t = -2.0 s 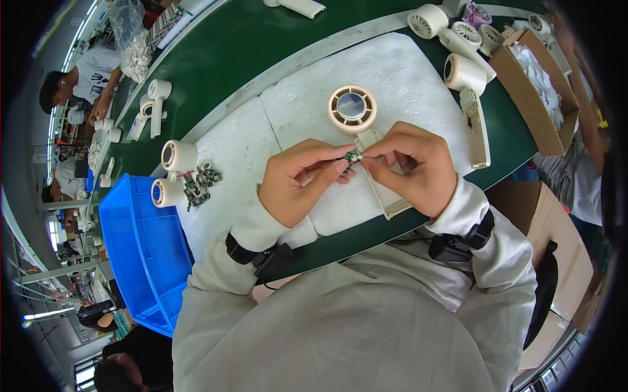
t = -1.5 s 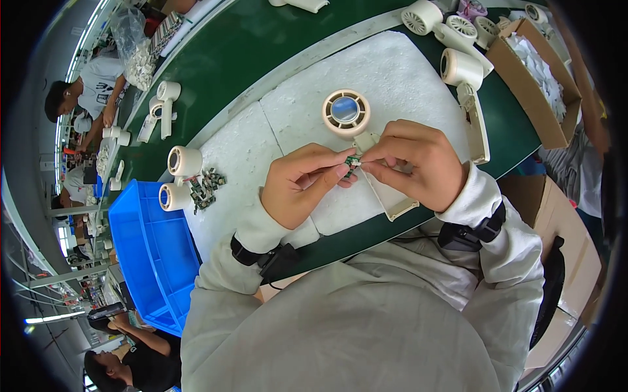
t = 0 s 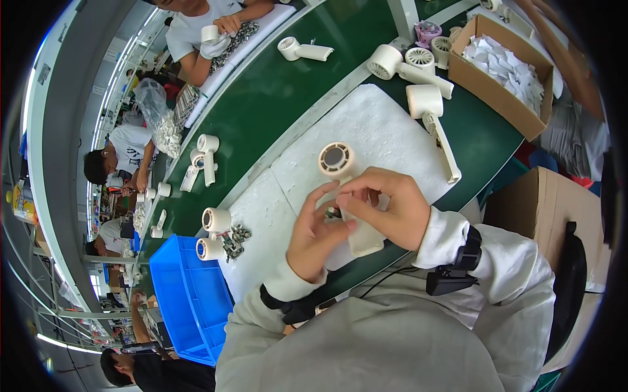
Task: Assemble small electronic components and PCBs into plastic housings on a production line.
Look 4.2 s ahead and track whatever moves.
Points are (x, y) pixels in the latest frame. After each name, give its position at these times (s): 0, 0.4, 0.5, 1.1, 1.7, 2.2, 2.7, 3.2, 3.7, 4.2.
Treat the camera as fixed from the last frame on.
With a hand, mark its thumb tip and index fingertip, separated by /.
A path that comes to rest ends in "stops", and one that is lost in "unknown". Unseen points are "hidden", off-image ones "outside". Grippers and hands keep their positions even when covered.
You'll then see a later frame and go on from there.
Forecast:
cream handheld fan housing: (347, 190) (277, 93) (273, 99) stops
small green circuit board: (334, 213) (313, 161) (307, 146) (285, 93) (285, 93) (285, 93) (285, 93) (285, 93) (285, 93) hidden
cream handheld fan housing: (208, 157) (208, 157) (212, 153) (222, 145) (364, 190) (376, 206) (368, 212) (373, 211) (375, 197) (378, 195)
small green circuit board: hidden hidden hidden hidden hidden hidden hidden (258, 220) (321, 190) (318, 188)
left hand: (351, 224)/(335, 182) (274, 102)/(267, 97) (253, 107)/(234, 98) (230, 142)/(227, 147) (363, 212)/(358, 204) (355, 229)/(341, 227) (251, 222)/(244, 209) (259, 223)/(258, 211) (319, 198)/(327, 190) (310, 196)/(309, 180)
right hand: (348, 204)/(347, 200) (364, 183)/(363, 178) (362, 200)/(363, 195) (359, 202)/(363, 200) (369, 188)/(357, 177) (373, 225)/(370, 213) (374, 222)/(370, 214) (380, 219)/(372, 213) (377, 210)/(371, 203) (380, 210)/(374, 203)

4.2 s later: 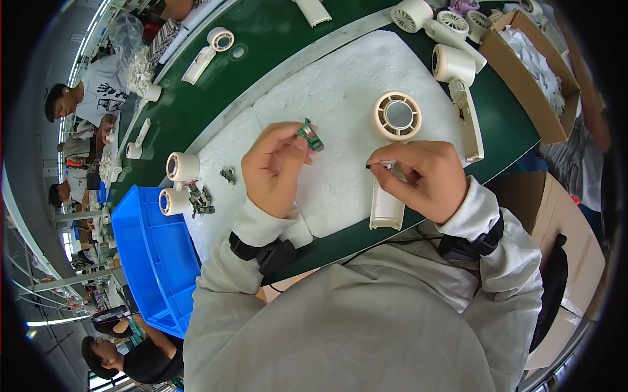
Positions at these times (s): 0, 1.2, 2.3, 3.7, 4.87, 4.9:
cream handheld fan housing: (391, 157) (386, 161) (390, 168) (386, 182) (374, 157) (371, 157)
small green circuit board: (310, 136) (359, 171) (363, 177) (385, 193) (367, 162) (368, 161)
left hand: (299, 144)/(300, 125) (345, 178)/(360, 158) (353, 190)/(371, 168) (366, 201)/(386, 182) (352, 171)/(365, 152) (350, 168)/(362, 149)
right hand: (383, 173)/(378, 164) (375, 181)/(376, 167) (382, 185)/(380, 171) (400, 212)/(402, 196) (383, 180)/(381, 166) (383, 180)/(379, 167)

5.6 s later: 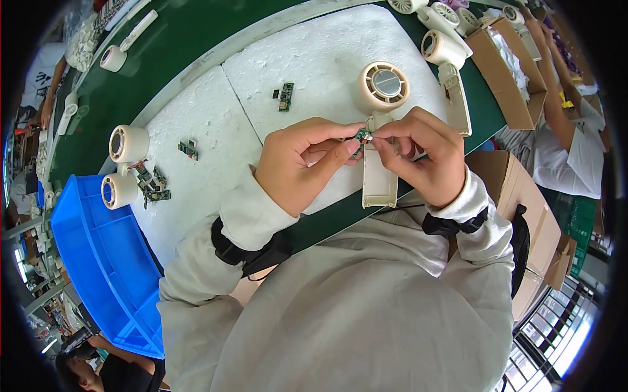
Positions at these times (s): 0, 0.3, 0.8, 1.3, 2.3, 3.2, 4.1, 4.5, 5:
cream handheld fan housing: (381, 131) (381, 131) (377, 129) (378, 127) outside outside stops
small green circuit board: (362, 138) (362, 138) (360, 139) (369, 130) hidden outside stops
small green circuit board: (286, 96) (286, 96) (286, 96) (286, 96) hidden (326, 110) hidden hidden hidden
cream handheld fan housing: (127, 44) (127, 44) (127, 44) (127, 44) (127, 44) (127, 44) (127, 44) outside (434, 38)
left hand: (348, 149)/(362, 131) (347, 148)/(362, 128) (347, 149)/(363, 128) (348, 147)/(372, 119) (310, 108)/(311, 96) (345, 114)/(345, 96) (279, 40)/(286, 27) outside (330, 86)/(346, 75)
right hand: (382, 147)/(382, 135) (382, 146)/(383, 136) (379, 144)/(380, 136) (373, 143)/(374, 138) outside (285, 2)/outside (508, 53)/(501, 46) (533, 147)/(529, 127) (393, 103)/(393, 68)

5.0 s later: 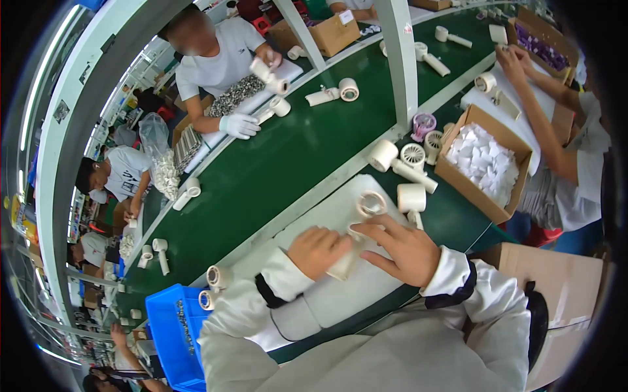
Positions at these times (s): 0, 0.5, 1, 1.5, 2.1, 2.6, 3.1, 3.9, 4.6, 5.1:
small green circuit board: hidden hidden hidden (330, 288) (339, 274) (343, 271) (349, 278) (356, 274) stops
cream handheld fan housing: (357, 232) (361, 252) (361, 253) (367, 271) (376, 271) (375, 275) (370, 279) (351, 290) (365, 284) (361, 293)
left hand: (336, 247)/(344, 239) (352, 272)/(341, 271) (346, 262)/(335, 262) (344, 277)/(337, 276) (339, 278)/(341, 261) (345, 277)/(349, 263) (351, 285)/(356, 271) (362, 281)/(362, 273) (361, 283)/(363, 264) (358, 281)/(363, 265)
right hand: (368, 257)/(365, 233) (359, 268)/(348, 251) (356, 260)/(349, 250) (359, 276)/(358, 269) (366, 278)/(363, 269) (373, 278)/(369, 271) (375, 279)/(368, 272) (376, 277)/(372, 270) (375, 275)/(375, 267) (378, 274)/(377, 267)

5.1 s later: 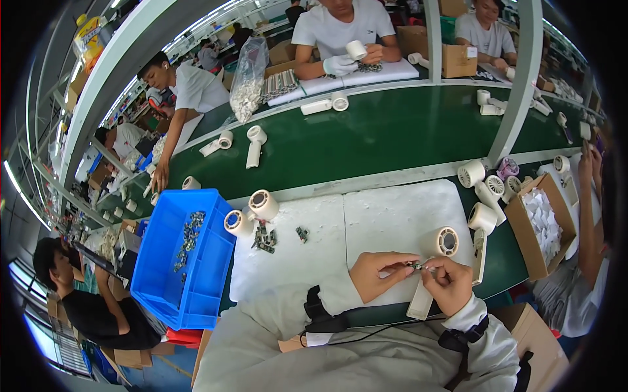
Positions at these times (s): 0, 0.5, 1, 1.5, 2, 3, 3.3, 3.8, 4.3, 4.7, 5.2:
small green circuit board: (415, 265) (425, 257) (426, 262) (426, 258) (425, 254) (426, 259) (427, 259) (435, 256) (430, 259) (423, 181) (448, 153)
cream handheld fan housing: (434, 269) (440, 260) (438, 265) (438, 260) (436, 258) (437, 260) (438, 260) (443, 260) (444, 261) (433, 186) (439, 149)
cream handheld fan housing: (255, 145) (255, 145) (255, 145) (255, 145) (255, 145) (255, 145) (255, 145) (255, 145) (255, 145) (255, 145) (313, 127)
left hand: (406, 273)/(418, 259) (405, 267)/(416, 254) (403, 274)/(415, 266) (406, 269)/(417, 259) (405, 264)/(415, 254) (406, 269)/(419, 256) (407, 268)/(420, 256) (404, 267)/(418, 253) (408, 275)/(418, 252) (383, 174)/(380, 167) (321, 136)/(305, 131)
right hand: (424, 276)/(427, 269) (422, 271)/(425, 263) (419, 276)/(421, 267) (421, 273)/(422, 264) (423, 276)/(419, 265) (427, 269)/(429, 262) (428, 269)/(429, 261) (423, 270)/(425, 263) (417, 268)/(419, 265) (421, 261)/(424, 254) (404, 276)/(405, 272)

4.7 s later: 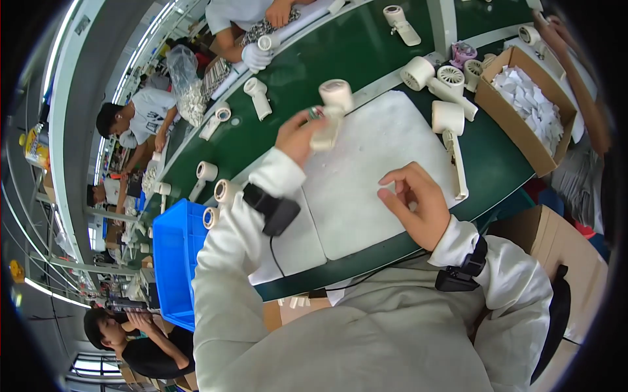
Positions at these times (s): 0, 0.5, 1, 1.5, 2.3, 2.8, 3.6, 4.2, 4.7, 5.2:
small green circuit board: (316, 114) (331, 69) (331, 69) (331, 69) (331, 69) (331, 69) hidden hidden hidden hidden
cream handheld fan housing: (331, 114) (317, 70) (317, 70) (317, 70) (317, 70) (317, 70) (317, 70) hidden hidden hidden
cream handheld fan housing: (257, 97) (258, 98) (382, 153) (402, 192) (401, 226) (382, 227) (371, 197) (365, 201) (356, 204) (357, 203)
small green circuit board: (264, 205) (264, 205) (264, 205) (264, 205) (267, 202) (269, 201) (368, 214) (370, 210) (363, 212) (374, 205)
left hand: (321, 117)/(321, 110) (267, 105)/(252, 107) (339, 165)/(356, 175) (364, 195)/(354, 192) (315, 213)/(309, 200) (268, 215)/(267, 197) (365, 217)/(363, 204) (377, 223)/(375, 202) (376, 222)/(373, 204) (369, 214)/(378, 192)
right hand: (385, 194)/(386, 186) (374, 216)/(375, 212) (382, 200)/(377, 173) (376, 197)/(369, 178) (386, 225)/(384, 216) (385, 226)/(383, 218) (394, 217)/(388, 209) (393, 224)/(390, 216) (387, 219)/(382, 209) (398, 211)/(394, 200)

